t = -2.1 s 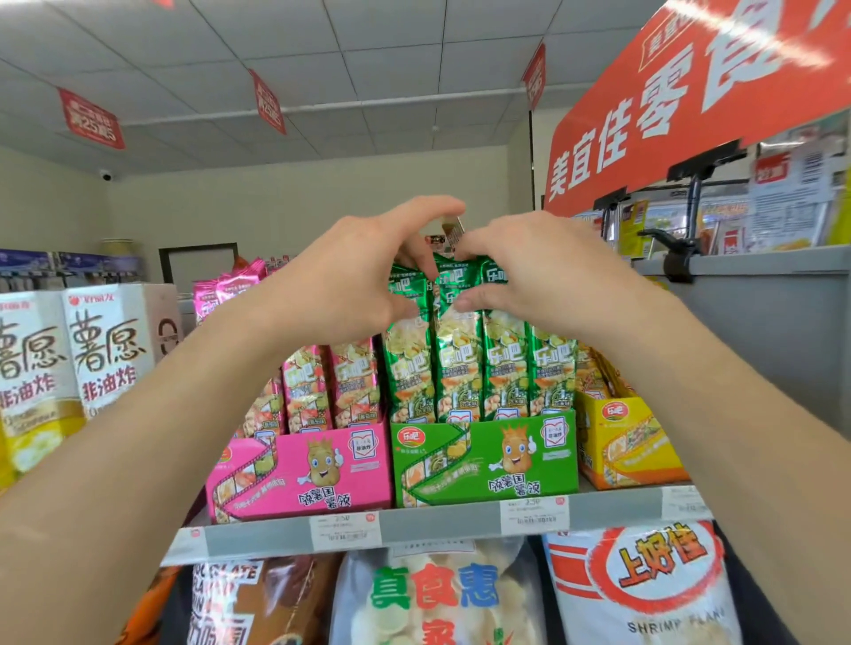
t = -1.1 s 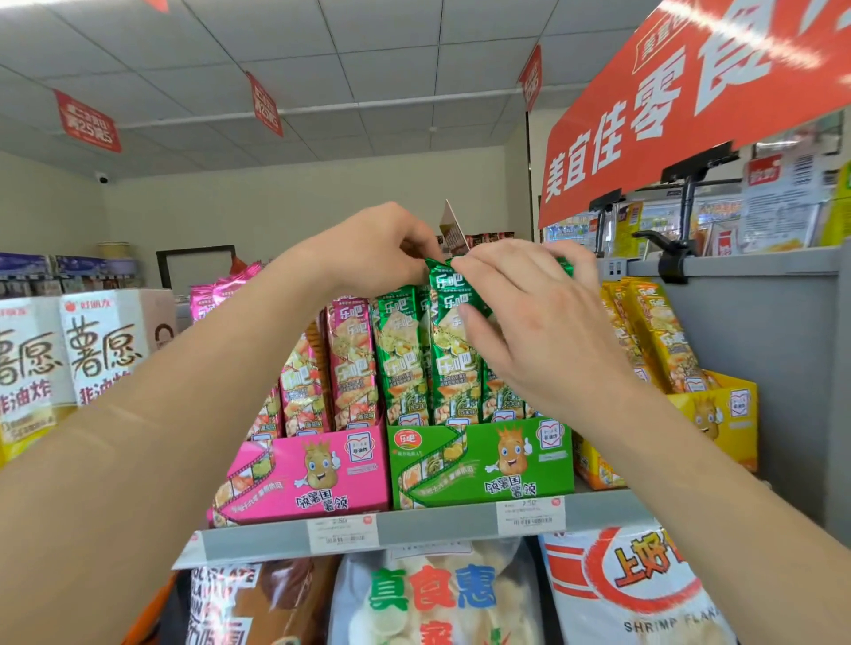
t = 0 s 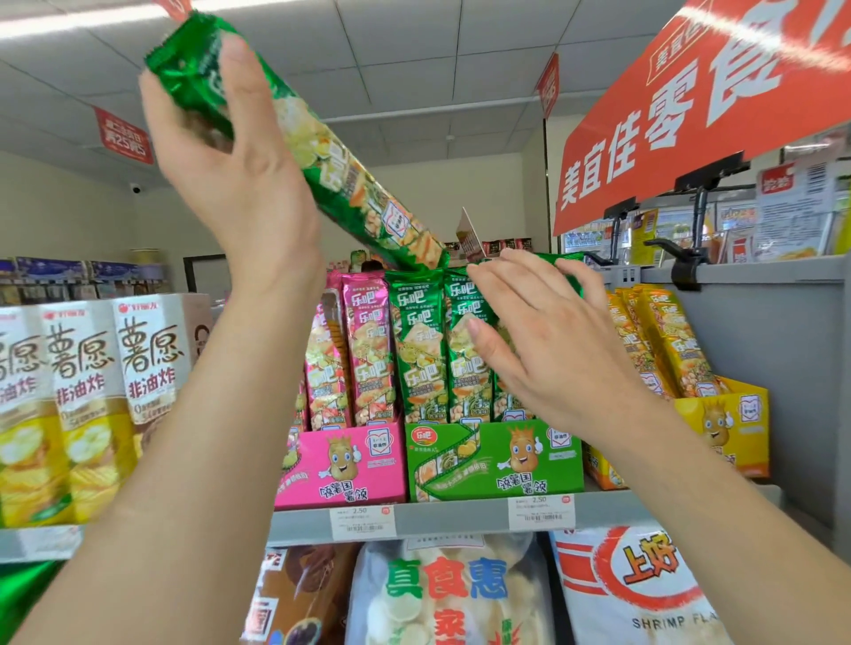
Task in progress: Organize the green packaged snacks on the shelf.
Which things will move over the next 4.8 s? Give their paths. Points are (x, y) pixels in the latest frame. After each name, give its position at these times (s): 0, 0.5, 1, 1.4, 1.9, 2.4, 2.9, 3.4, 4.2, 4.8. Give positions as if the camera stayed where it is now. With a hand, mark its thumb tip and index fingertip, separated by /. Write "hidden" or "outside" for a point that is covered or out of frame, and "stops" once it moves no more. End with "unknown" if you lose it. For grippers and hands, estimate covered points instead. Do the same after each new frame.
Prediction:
long green snack packet: hidden hidden hidden (348, 534) (390, 576) (525, 599) (547, 589) (571, 573) (481, 351) (555, 335)

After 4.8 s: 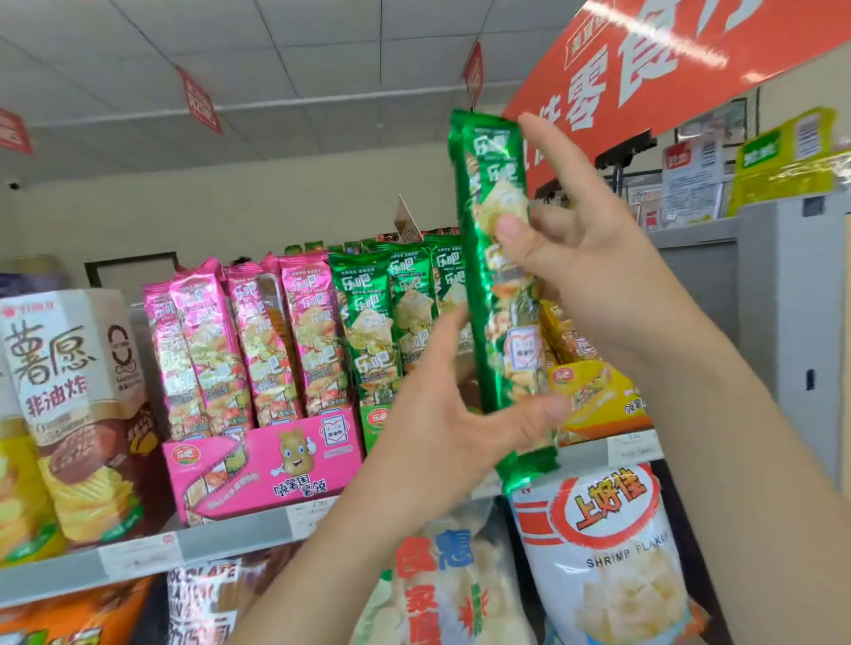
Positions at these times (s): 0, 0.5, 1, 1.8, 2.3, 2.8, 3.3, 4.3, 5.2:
long green snack packet: (503, 299) (523, 221) (453, 93) (405, 212) hidden hidden hidden hidden hidden
left hand: (576, 412)/(522, 311) (439, 245)/(430, 237) (391, 265)/(407, 248) (401, 264)/(398, 263) (388, 268)/(386, 266) (381, 263)/(390, 257) (388, 278)/(402, 270) (385, 261)/(392, 263) (163, 151)/(194, 133)
right hand: (494, 227)/(517, 121) (532, 143)/(555, 66) (508, 63)/outside (405, 237)/(396, 196) (422, 250)/(397, 253) (411, 268)/(394, 269) (381, 274)/(393, 249) (399, 284)/(379, 252) (413, 193)/(438, 150)

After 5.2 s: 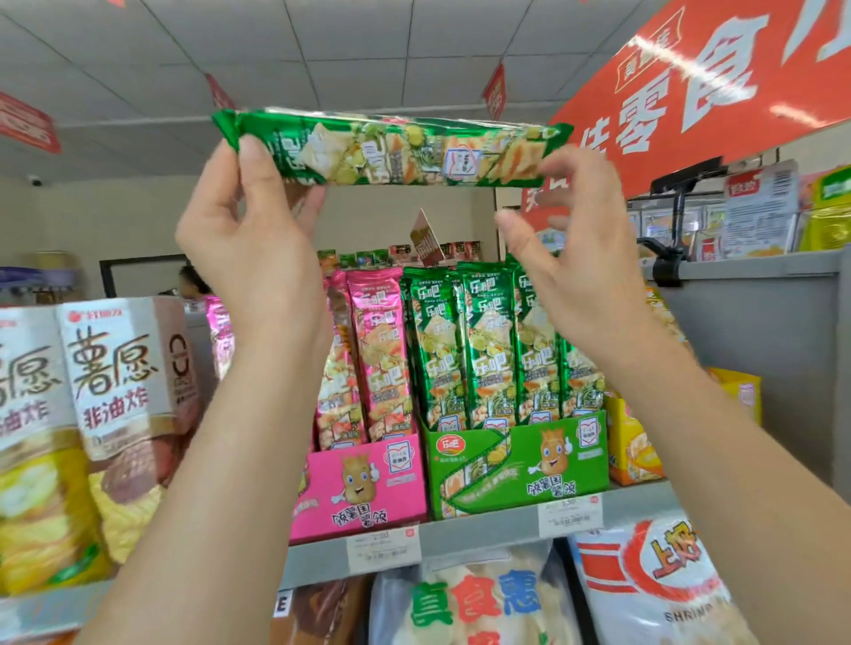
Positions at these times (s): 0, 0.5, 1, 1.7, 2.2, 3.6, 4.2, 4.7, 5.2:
long green snack packet: (395, 150) (470, 257) (521, 326) (660, 434) outside outside (850, 525) (642, 273) (548, 196)
left hand: (254, 157)/(284, 141) (317, 191)/(357, 220) (430, 234)/(441, 248) (773, 505)/(762, 513) (841, 639)/(774, 551) outside outside (677, 424)/(584, 406) (514, 310)/(473, 288)
right hand: (503, 212)/(530, 169) (576, 308)/(587, 280) (628, 425)/(613, 413) (802, 609)/(724, 584) outside (845, 515)/(776, 455) outside/(781, 317) (622, 177)/(668, 97) unknown

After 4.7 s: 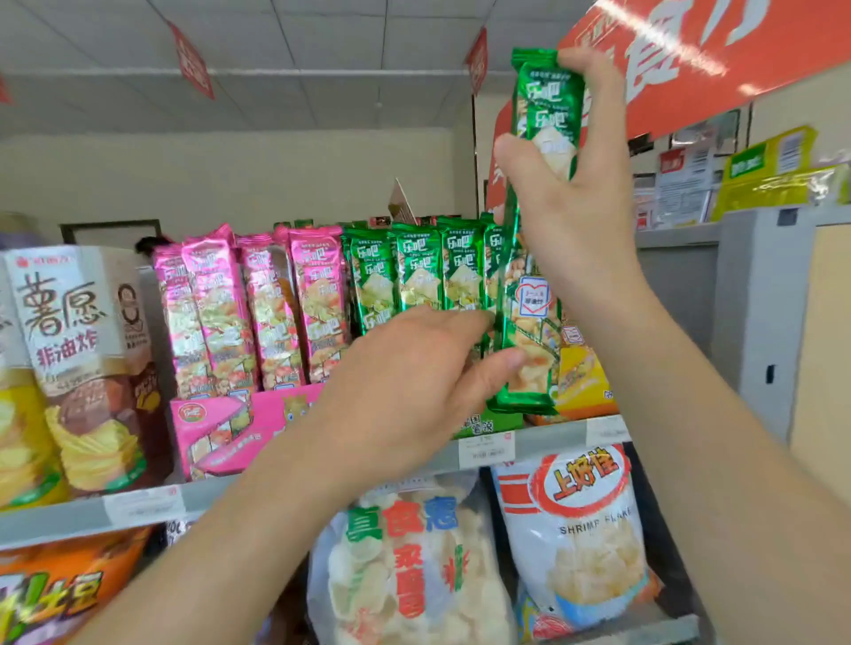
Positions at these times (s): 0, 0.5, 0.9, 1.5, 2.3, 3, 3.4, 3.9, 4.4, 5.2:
long green snack packet: (537, 233) (469, 163) (427, 118) (405, 208) hidden hidden hidden hidden hidden hidden
long green snack packet: hidden hidden hidden hidden hidden hidden (379, 177) (397, 143) (428, 186) (560, 418)
left hand: (533, 351)/(482, 346) (436, 266)/(413, 249) (410, 272)/(413, 225) (417, 265)/(402, 226) (385, 246)/(377, 259) (394, 226)/(388, 233) (354, 120)/(357, 144) (288, 137)/(309, 145) (310, 125)/(369, 155) (498, 249)/(493, 256)

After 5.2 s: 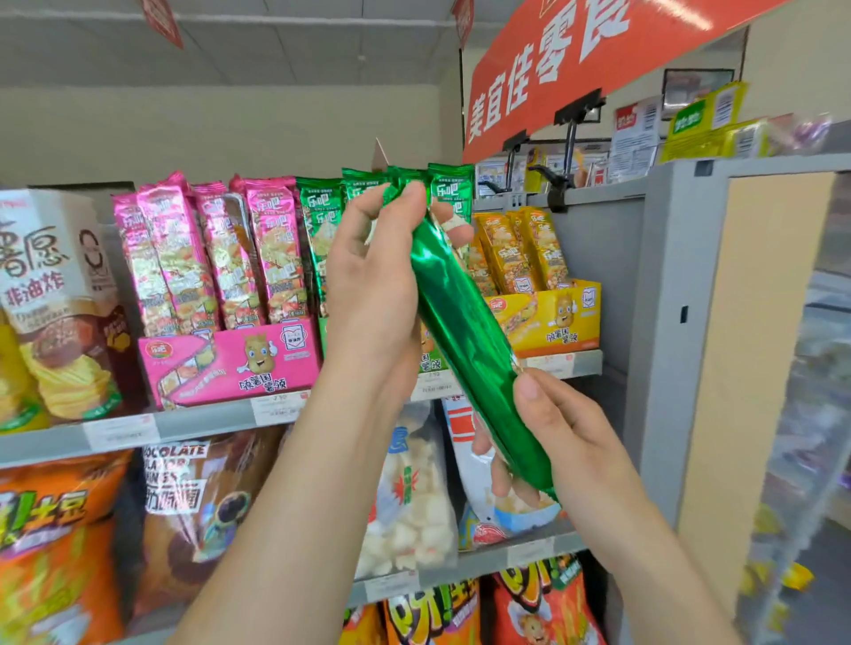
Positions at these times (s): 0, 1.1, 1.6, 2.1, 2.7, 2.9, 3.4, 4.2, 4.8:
long green snack packet: (468, 339) (511, 391) (469, 411) (477, 384) (491, 363) (505, 371) (499, 375) (413, 106) (394, 16)
left hand: (419, 191)/(415, 198) (554, 386)/(536, 377) (432, 348)/(458, 340) (484, 322)/(432, 322) (490, 354)/(485, 329) (488, 335)/(508, 336) (499, 334)/(490, 323) (388, 32)/(410, 21) (374, 191)/(375, 200)
right hand: (516, 374)/(485, 409) (568, 454)/(534, 460) (539, 544)/(487, 455) (495, 542)/(530, 450) (536, 496)/(552, 468) (518, 505)/(519, 439) (485, 502)/(517, 454) (388, 101)/(435, 27) (374, 2)/outside

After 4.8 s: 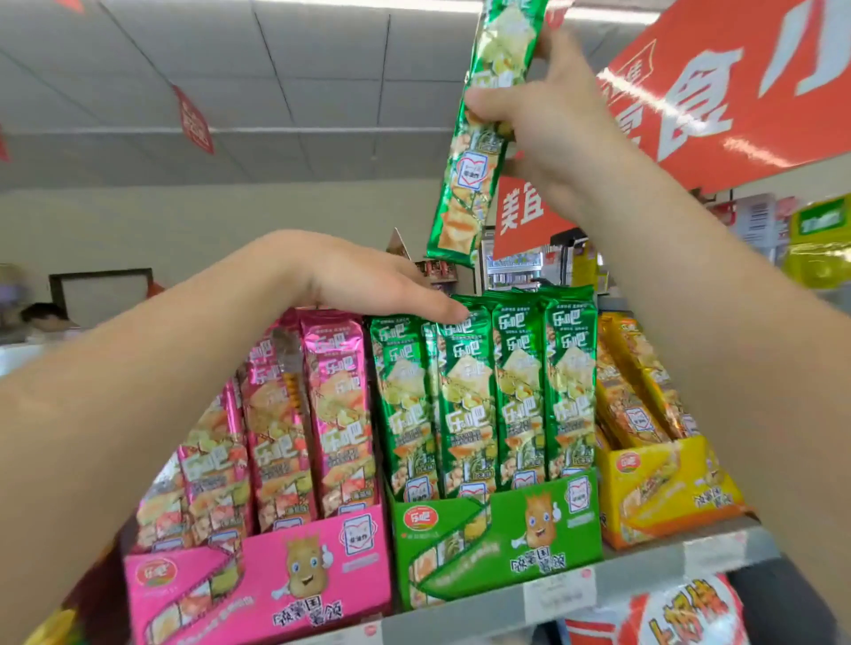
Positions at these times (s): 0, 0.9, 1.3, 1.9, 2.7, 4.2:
long green snack packet: (485, 120) (436, 257) (426, 258) hidden hidden hidden
left hand: (476, 325)/(450, 320) (445, 318)/(440, 307) (438, 320)/(429, 311) (434, 322)/(425, 299) (414, 330)/(386, 328) (455, 481)/(455, 431)
right hand: (467, 106)/(500, 55) (426, 277)/(413, 227) (424, 253)/(409, 255) (404, 291)/(419, 316) (412, 295)/(422, 306) (486, 580)/(439, 555)

